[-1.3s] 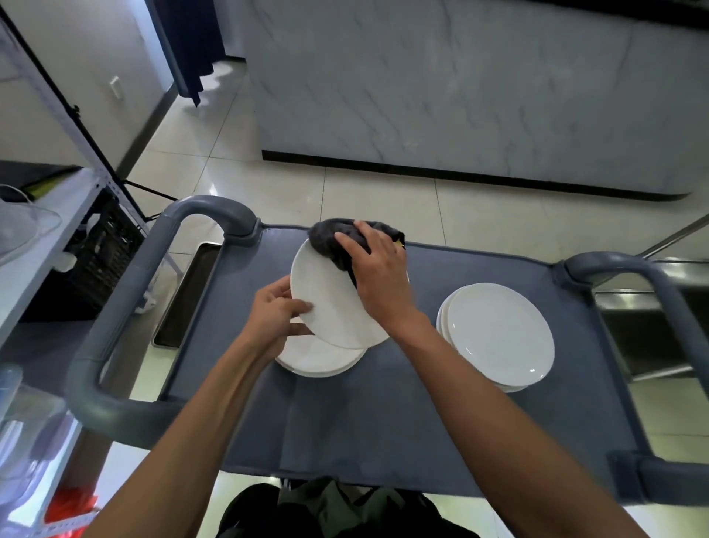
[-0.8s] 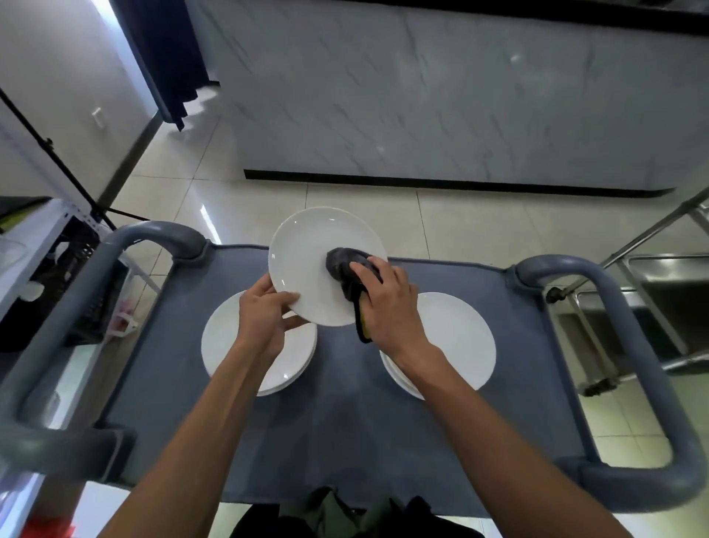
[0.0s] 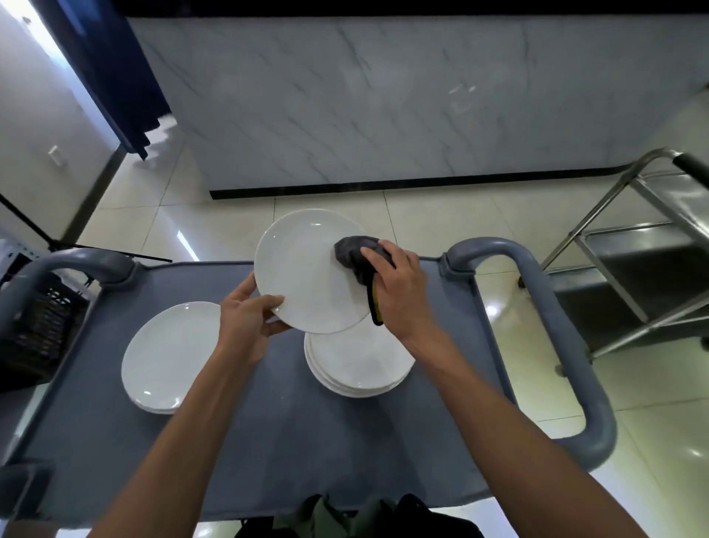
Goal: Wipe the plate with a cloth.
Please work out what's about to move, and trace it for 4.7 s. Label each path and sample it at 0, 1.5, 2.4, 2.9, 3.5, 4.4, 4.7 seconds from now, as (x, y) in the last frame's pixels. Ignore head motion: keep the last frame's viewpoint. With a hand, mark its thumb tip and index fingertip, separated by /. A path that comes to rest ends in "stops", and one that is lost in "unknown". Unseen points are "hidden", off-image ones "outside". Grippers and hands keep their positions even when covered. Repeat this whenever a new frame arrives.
white round plate: (317, 271) (361, 311) (328, 281) (322, 254) (342, 280) (333, 285) (318, 283)
dark grey and yellow cloth: (362, 264) (354, 253) (366, 266) (331, 296) (373, 258) (357, 242) (358, 245)
left hand: (281, 303)/(278, 266) (317, 328)/(323, 287) (292, 315)/(283, 276) (294, 293)/(277, 254) (300, 306)/(294, 265) (288, 301)/(291, 260) (273, 294)/(279, 253)
right hand: (385, 276)/(368, 251) (369, 278)/(349, 248) (389, 288)/(370, 257) (349, 315)/(337, 282) (395, 272)/(381, 246) (370, 255)/(367, 217) (359, 247)/(361, 201)

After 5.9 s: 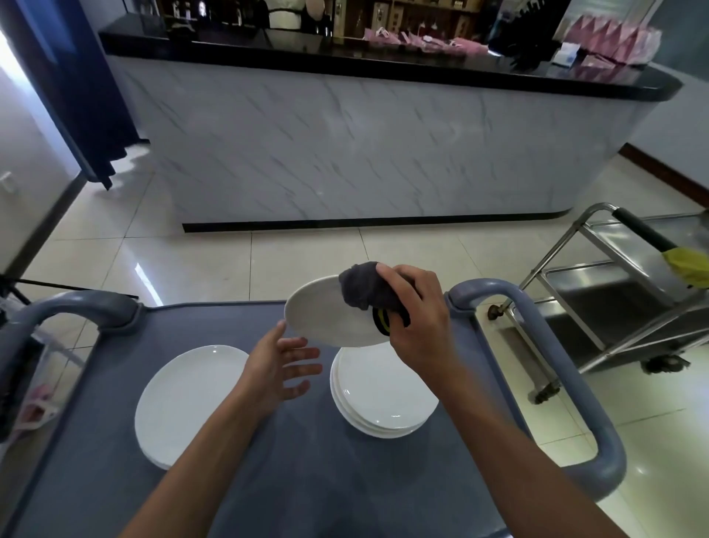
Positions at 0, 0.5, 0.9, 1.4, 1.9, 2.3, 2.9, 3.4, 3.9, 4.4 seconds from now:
white round plate: (343, 311) (333, 315) (351, 322) (367, 330) (380, 346) (376, 332) (365, 294) (357, 306) (388, 321) (398, 314)
dark grey and yellow cloth: (370, 291) (358, 320) (380, 359) (366, 346) (361, 317) (404, 298) (389, 320) (403, 328) (419, 277) (370, 290)
left hand: (286, 323)/(308, 347) (308, 321)/(322, 330) (315, 327)/(324, 319) (340, 335)/(346, 319) (352, 347)/(357, 325) (342, 347)/(345, 325) (337, 313)/(339, 296) (315, 320)/(320, 304) (345, 322)/(352, 310) (358, 315)/(363, 301)
right hand: (397, 297)/(388, 263) (388, 313)/(371, 295) (405, 356)/(384, 337) (382, 351)/(373, 324) (376, 314)/(360, 292) (416, 287)/(404, 264) (404, 322)/(393, 298) (421, 331)/(408, 306) (432, 268)/(421, 241) (385, 295)/(366, 272)

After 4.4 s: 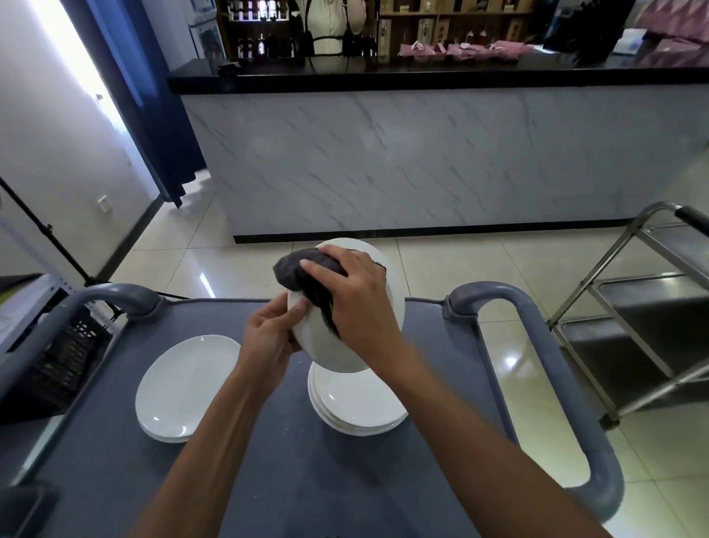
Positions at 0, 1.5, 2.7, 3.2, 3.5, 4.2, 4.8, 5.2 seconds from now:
white round plate: (347, 305) (346, 304) (367, 361) (362, 368) stops
white round plate: (192, 386) (192, 386) (192, 386) (192, 386) (192, 386) (192, 386) (201, 387) (206, 385)
dark grey and yellow cloth: (311, 278) (404, 328) (424, 350) (415, 355) (405, 356) (295, 354) (172, 370) (166, 377)
left hand: (303, 303)/(314, 291) (322, 300)/(321, 314) (370, 405)/(371, 397) (350, 419)/(368, 406) (348, 422)/(366, 408) (241, 394)/(247, 383) (149, 396)/(143, 392) (154, 398)/(139, 395)
right hand: (326, 284)/(309, 261) (423, 327)/(410, 307) (443, 358)/(430, 335) (433, 363)/(421, 341) (421, 361)/(411, 341) (314, 357)/(298, 337) (187, 369)/(172, 358) (179, 375)/(166, 365)

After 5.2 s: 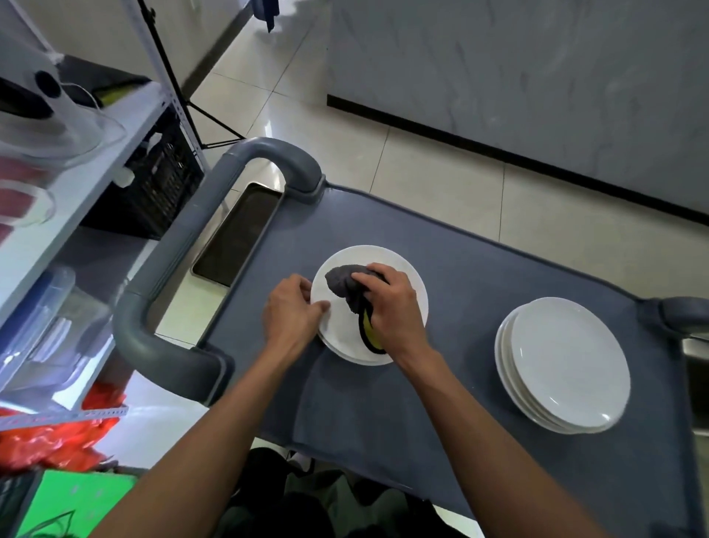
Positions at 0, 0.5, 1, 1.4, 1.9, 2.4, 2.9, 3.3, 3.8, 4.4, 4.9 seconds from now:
white round plate: (370, 303) (370, 302) (369, 301) (368, 305) (412, 291) (502, 269) (590, 271) (615, 301) (647, 343) (644, 341) (641, 349)
dark grey and yellow cloth: (357, 293) (358, 298) (359, 301) (350, 292) (426, 242) (550, 270) (589, 305) (665, 324) (693, 293) (635, 340) (703, 286)
left hand: (327, 304)/(312, 295) (328, 301)/(317, 296) (326, 301)/(327, 288) (326, 313)/(343, 290) (369, 299)/(386, 269) (454, 284)/(473, 255) (541, 289)/(565, 265) (568, 312)/(589, 281) (603, 344)/(640, 317) (595, 346)/(630, 320) (598, 355)/(627, 320)
right hand: (373, 297)/(355, 278) (365, 325)/(361, 284) (365, 326)/(368, 286) (362, 318)/(354, 279) (438, 264)/(434, 227) (561, 295)/(564, 256) (590, 331)/(608, 292) (673, 345)/(690, 311) (699, 319)/outside (649, 363)/(643, 327) outside

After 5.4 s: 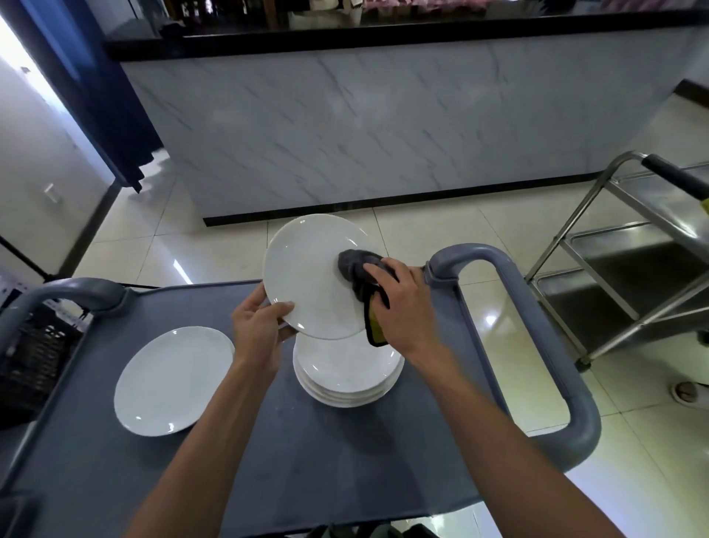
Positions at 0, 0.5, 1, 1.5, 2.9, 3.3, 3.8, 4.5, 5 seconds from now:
white round plate: (325, 276) (324, 263) (326, 287) (343, 299) (323, 290) (321, 290) (321, 278) (322, 304) (310, 284)
dark grey and yellow cloth: (366, 281) (316, 297) (359, 274) (312, 270) (378, 268) (378, 269) (352, 258) (343, 310) (345, 304)
left hand: (292, 308)/(289, 280) (295, 298)/(293, 269) (290, 316)/(286, 282) (301, 320)/(304, 288) (281, 314)/(282, 284) (279, 309)/(282, 284) (249, 285)/(291, 307) (285, 298)/(298, 303) (264, 283)/(274, 278)
right hand: (380, 292)/(370, 266) (331, 310)/(320, 279) (376, 286)/(364, 260) (332, 286)/(315, 258) (368, 275)/(377, 230) (370, 271)/(378, 231) (365, 269)/(368, 235) (361, 310)/(344, 298) (379, 313)/(341, 305)

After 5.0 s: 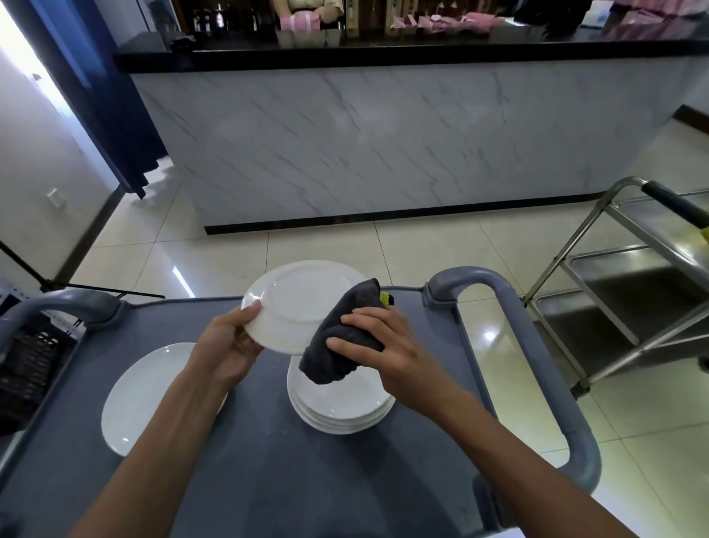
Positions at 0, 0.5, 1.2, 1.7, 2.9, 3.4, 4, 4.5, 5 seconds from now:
white round plate: (307, 306) (326, 303) (348, 334) (325, 306) (303, 287) (327, 321) (313, 321) (289, 284) (287, 285)
dark grey and yellow cloth: (341, 331) (338, 322) (326, 294) (379, 288) (370, 296) (316, 277) (327, 280) (344, 318) (321, 351)
left hand: (260, 305)/(270, 299) (292, 308)/(300, 299) (325, 333)/(332, 320) (286, 316)/(293, 305) (260, 297)/(267, 282) (293, 315)/(302, 307) (274, 319)/(283, 310) (252, 297)/(257, 282) (254, 290)/(257, 280)
right hand: (375, 340)/(337, 332) (356, 323)/(342, 289) (346, 292)/(329, 270) (387, 278)/(381, 255) (383, 290)/(376, 265) (333, 279)/(313, 252) (340, 269)/(326, 244) (355, 311)/(349, 285) (340, 350)/(324, 327)

